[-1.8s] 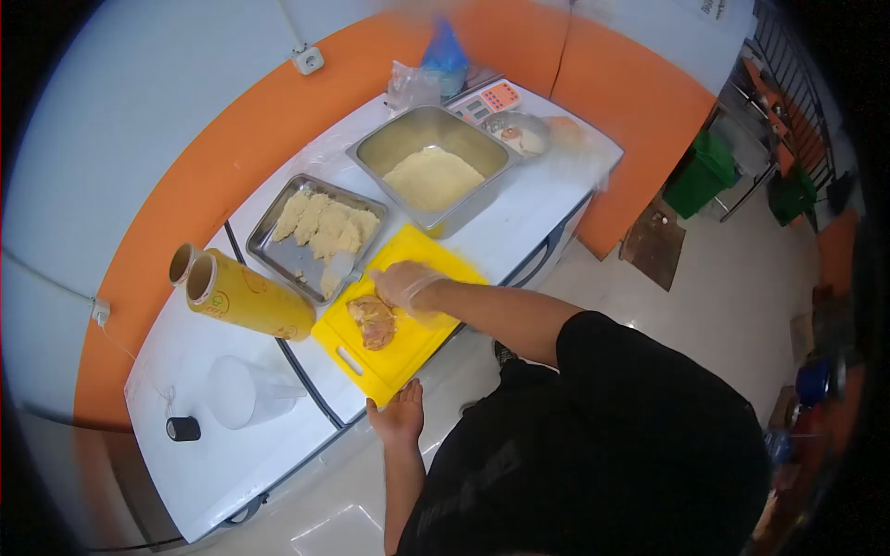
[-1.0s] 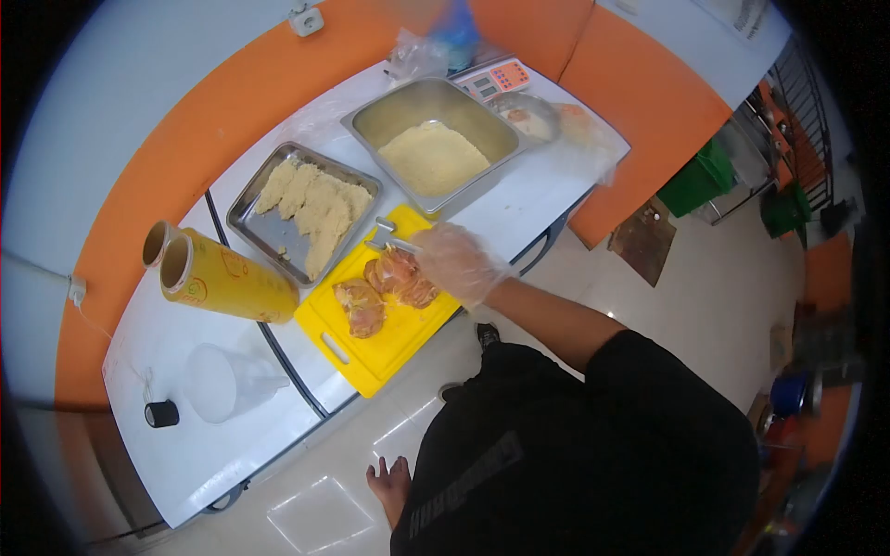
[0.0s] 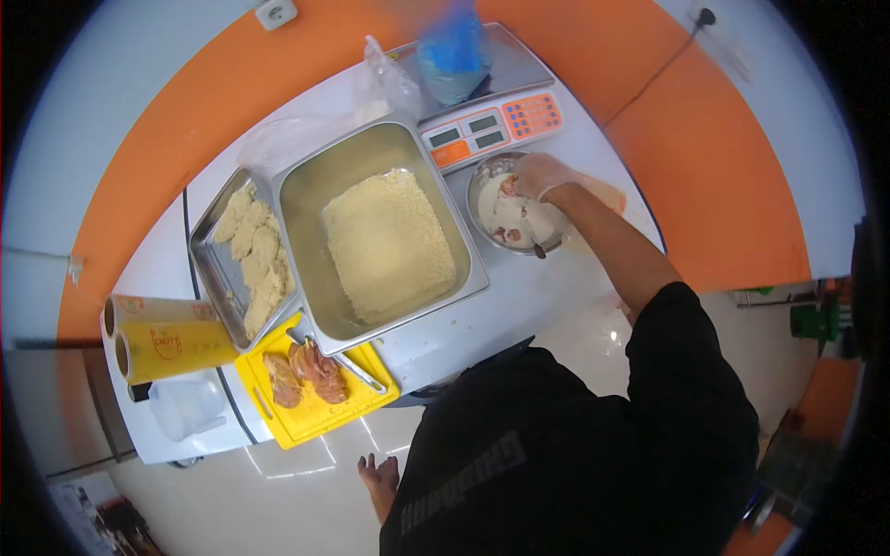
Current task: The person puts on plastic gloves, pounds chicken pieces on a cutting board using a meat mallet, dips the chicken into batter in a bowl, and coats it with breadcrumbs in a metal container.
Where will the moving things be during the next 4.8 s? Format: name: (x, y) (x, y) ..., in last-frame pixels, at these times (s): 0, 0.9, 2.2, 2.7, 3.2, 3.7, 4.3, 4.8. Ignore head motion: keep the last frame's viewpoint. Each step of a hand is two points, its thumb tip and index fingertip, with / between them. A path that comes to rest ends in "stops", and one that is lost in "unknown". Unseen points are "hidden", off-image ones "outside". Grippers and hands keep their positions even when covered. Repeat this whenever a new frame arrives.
chicken piece: (510, 192) (512, 177) (502, 196) (500, 189) (507, 184) (514, 197) (510, 189) (502, 176)
left hand: (355, 459)/(365, 455) (373, 468)/(384, 469) stops
right hand: (511, 191)/(526, 178) (526, 166)/(522, 156) (505, 202)/(513, 190) (519, 177)/(516, 163) (532, 166)/(525, 152) (539, 191)/(533, 181) (528, 174)/(529, 164) (530, 161)/(528, 149)

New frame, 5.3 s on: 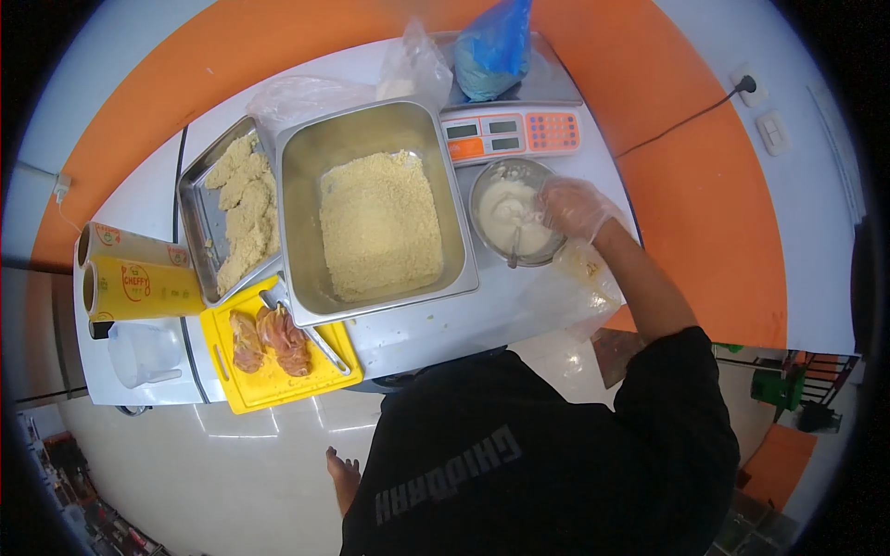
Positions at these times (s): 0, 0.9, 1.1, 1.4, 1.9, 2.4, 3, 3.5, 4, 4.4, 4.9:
chicken piece: (530, 218) (530, 197) (523, 193) (530, 190) (515, 178) (531, 181) (554, 173) (551, 171) (399, 200) (359, 221) (359, 221)
right hand: (552, 212)/(552, 208) (570, 190)/(561, 172) (568, 180)/(558, 169) (572, 161)/(574, 143) (555, 161)/(574, 139) (577, 153)/(590, 142) (585, 154)/(596, 153) (589, 149)/(600, 137) (453, 141)/(467, 128) (401, 204)/(401, 177) (395, 262)/(404, 235)

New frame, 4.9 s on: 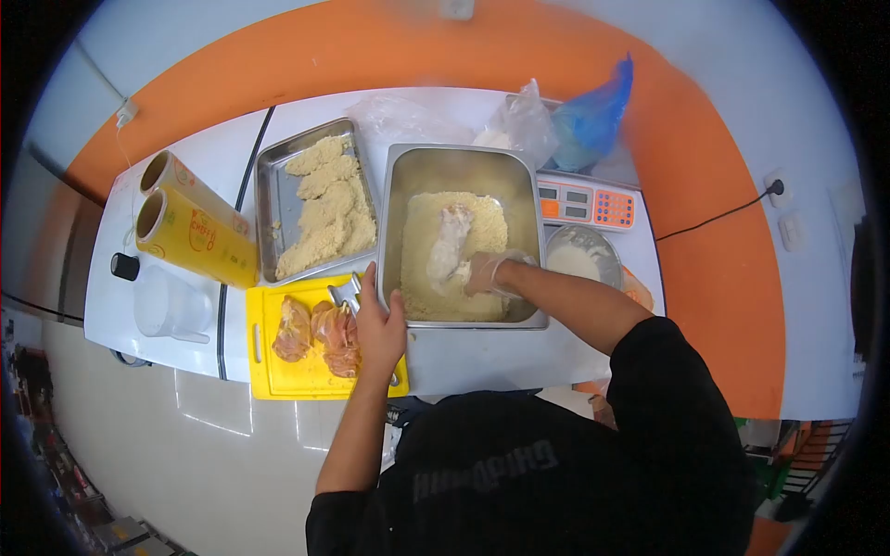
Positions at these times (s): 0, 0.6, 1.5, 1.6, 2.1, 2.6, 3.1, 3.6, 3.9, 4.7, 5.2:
right hand: (467, 292)/(477, 271) (458, 318)/(473, 292) (459, 266)/(470, 276) (464, 251)/(475, 245) (432, 282)/(418, 263) (451, 296)/(419, 260) (459, 253)/(449, 226) (428, 232)/(428, 208) (481, 228)/(481, 219) (500, 293)/(500, 272) (448, 266)/(460, 226)

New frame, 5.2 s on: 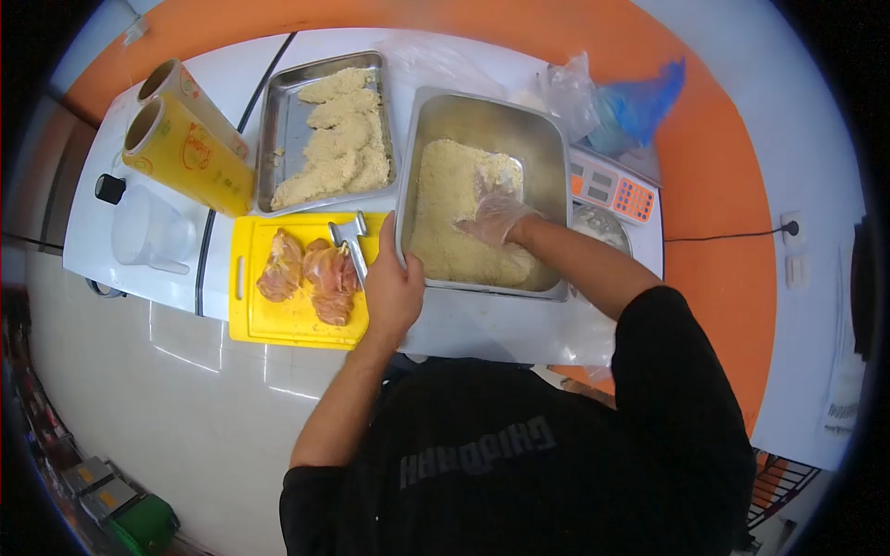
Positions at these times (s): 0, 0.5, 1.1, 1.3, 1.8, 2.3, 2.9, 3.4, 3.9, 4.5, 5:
chicken piece: hidden hidden hidden hidden hidden hidden (500, 165) (498, 118) (474, 208) stops
left hand: (411, 253)/(390, 213) (411, 256)/(387, 216) (411, 254)/(390, 216) (411, 253)/(390, 214) (410, 253)/(390, 214) (411, 254)/(388, 215) (415, 253)/(387, 216) (328, 331)/(305, 303) (327, 438)/(309, 430) (351, 446)/(339, 442) (351, 446)/(343, 444)
right hand: (463, 221)/(481, 181) (448, 207)/(447, 171) (479, 207)/(455, 178) (478, 246)/(445, 217) (490, 241)/(467, 199) (464, 195)/(461, 156) (520, 172)/(516, 149) (528, 114)/(516, 97) (500, 271)/(516, 252) (506, 220)/(510, 198) (502, 211)/(504, 198)

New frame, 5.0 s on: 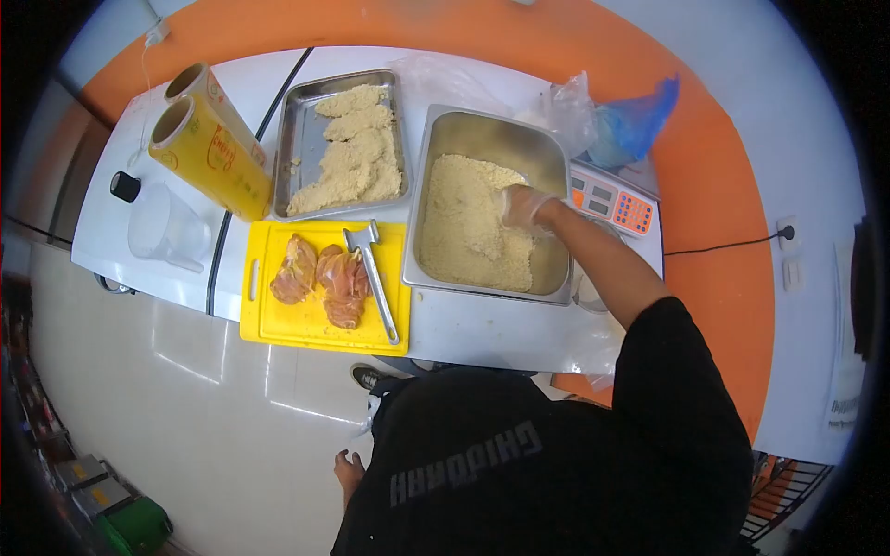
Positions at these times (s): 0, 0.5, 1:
right hand: (507, 222)/(509, 211) (499, 277)/(508, 263) (456, 212)/(473, 179)

